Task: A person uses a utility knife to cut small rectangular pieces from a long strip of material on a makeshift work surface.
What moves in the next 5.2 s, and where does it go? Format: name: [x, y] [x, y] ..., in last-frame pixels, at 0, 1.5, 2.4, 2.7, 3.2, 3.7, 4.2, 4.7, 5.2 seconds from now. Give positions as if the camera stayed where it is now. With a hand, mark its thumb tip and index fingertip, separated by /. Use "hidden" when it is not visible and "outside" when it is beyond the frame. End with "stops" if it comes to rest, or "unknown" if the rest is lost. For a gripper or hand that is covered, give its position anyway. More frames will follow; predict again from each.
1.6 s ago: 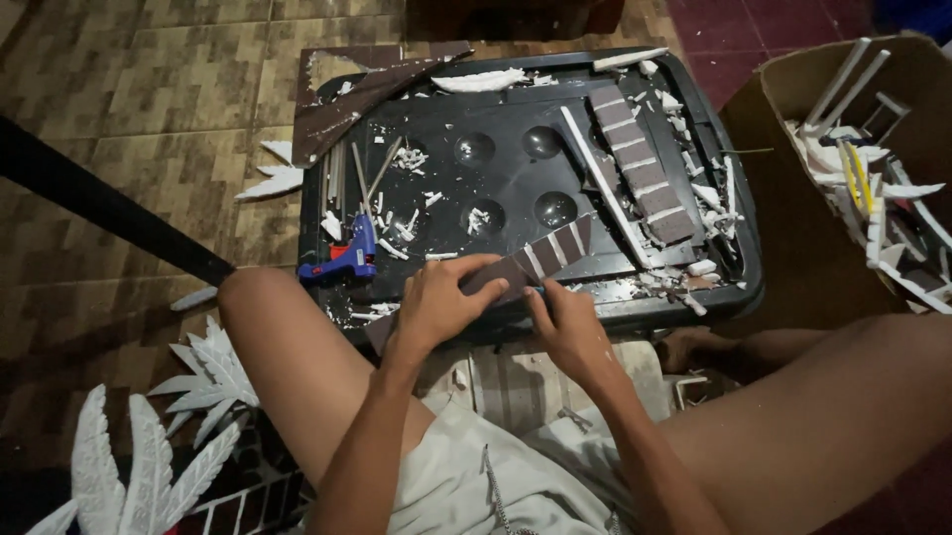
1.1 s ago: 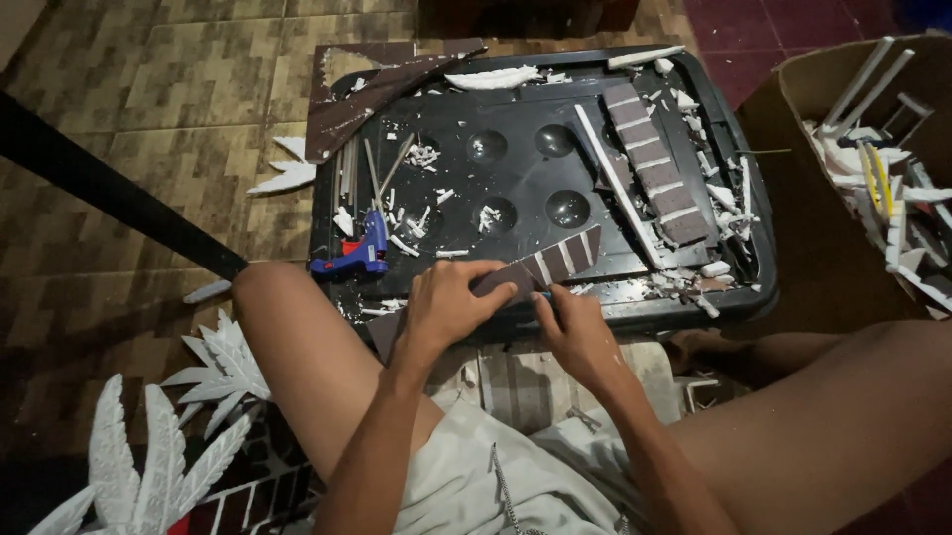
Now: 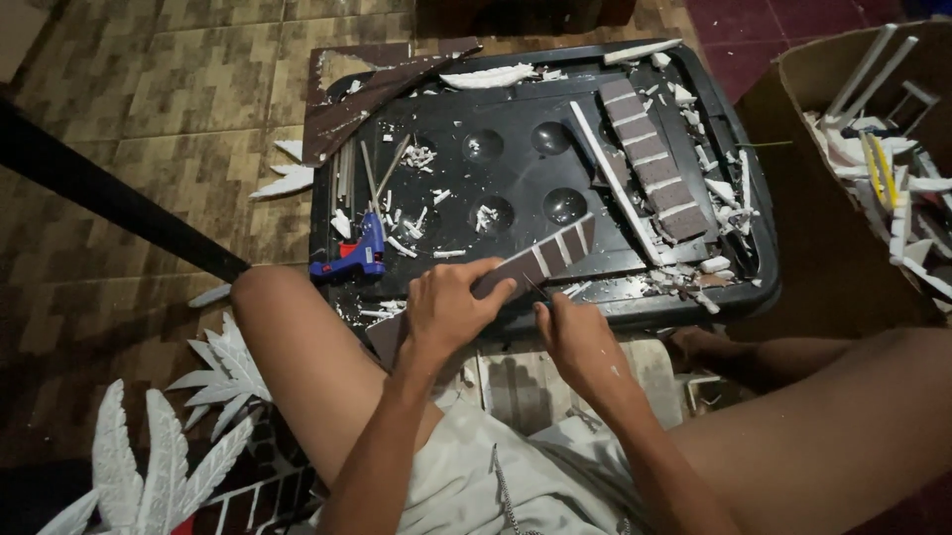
blue utility knife: [546, 302] [550, 303] [552, 306] [555, 306] [568, 311] [553, 308] [556, 308] [572, 312] [560, 308]
right hand: [541, 307]/[555, 329] [543, 305]/[552, 328] [543, 307]/[552, 330] [547, 307]/[556, 331] [553, 315]/[569, 332] [543, 310]/[557, 332] [546, 310]/[560, 332] [563, 310]/[561, 329] [561, 311]/[551, 326]

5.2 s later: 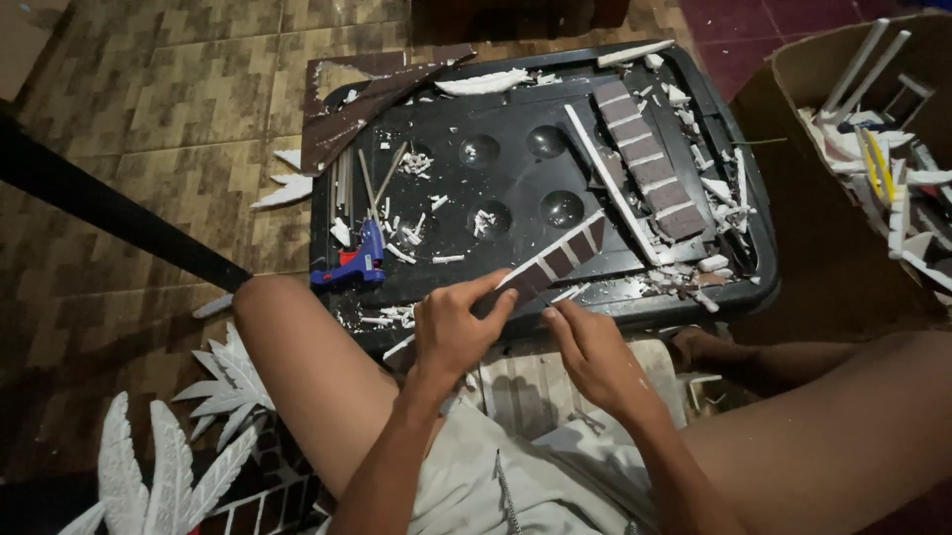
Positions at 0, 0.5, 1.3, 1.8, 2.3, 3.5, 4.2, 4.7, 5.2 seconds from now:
blue utility knife: [553, 309] [555, 311] [571, 313] [557, 313] [559, 313] [560, 314] [563, 315] [586, 319] [569, 319]
left hand: [511, 295]/[507, 276] [510, 293]/[508, 273] [505, 297]/[504, 277] [514, 297]/[514, 280] [516, 296]/[513, 277] [513, 300]/[512, 276] [511, 295]/[511, 271] [486, 288]/[483, 272] [505, 292]/[505, 281]
right hand: [554, 313]/[545, 328] [553, 310]/[554, 334] [567, 320]/[570, 342] [555, 317]/[556, 335] [558, 318]/[560, 338] [559, 322]/[560, 341] [562, 322]/[566, 341] [592, 321]/[594, 356] [571, 322]/[574, 356]

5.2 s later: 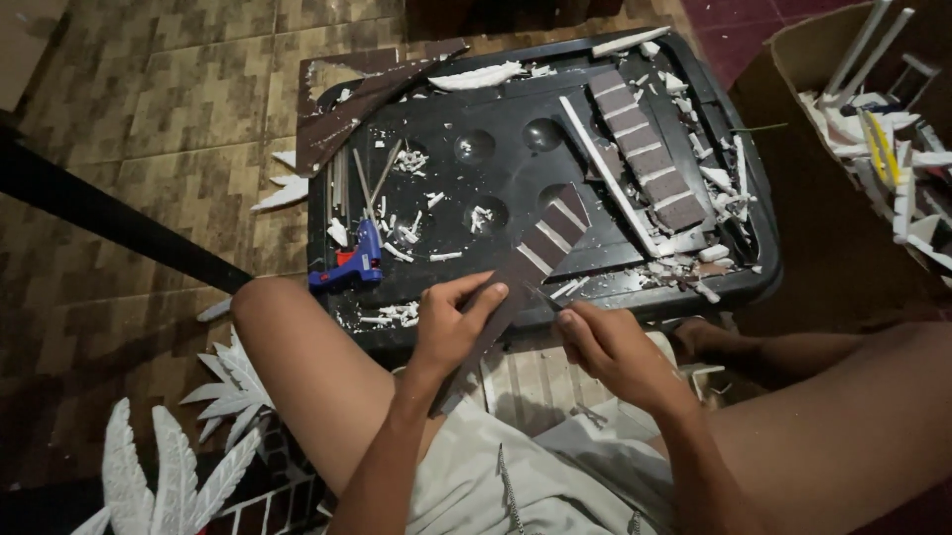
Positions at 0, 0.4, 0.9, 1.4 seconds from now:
blue utility knife: [567, 315] [561, 318] [566, 349] [563, 316]
right hand: [568, 318]/[572, 352] [556, 326]/[564, 355] [555, 318]/[553, 360] [562, 318]/[567, 354]

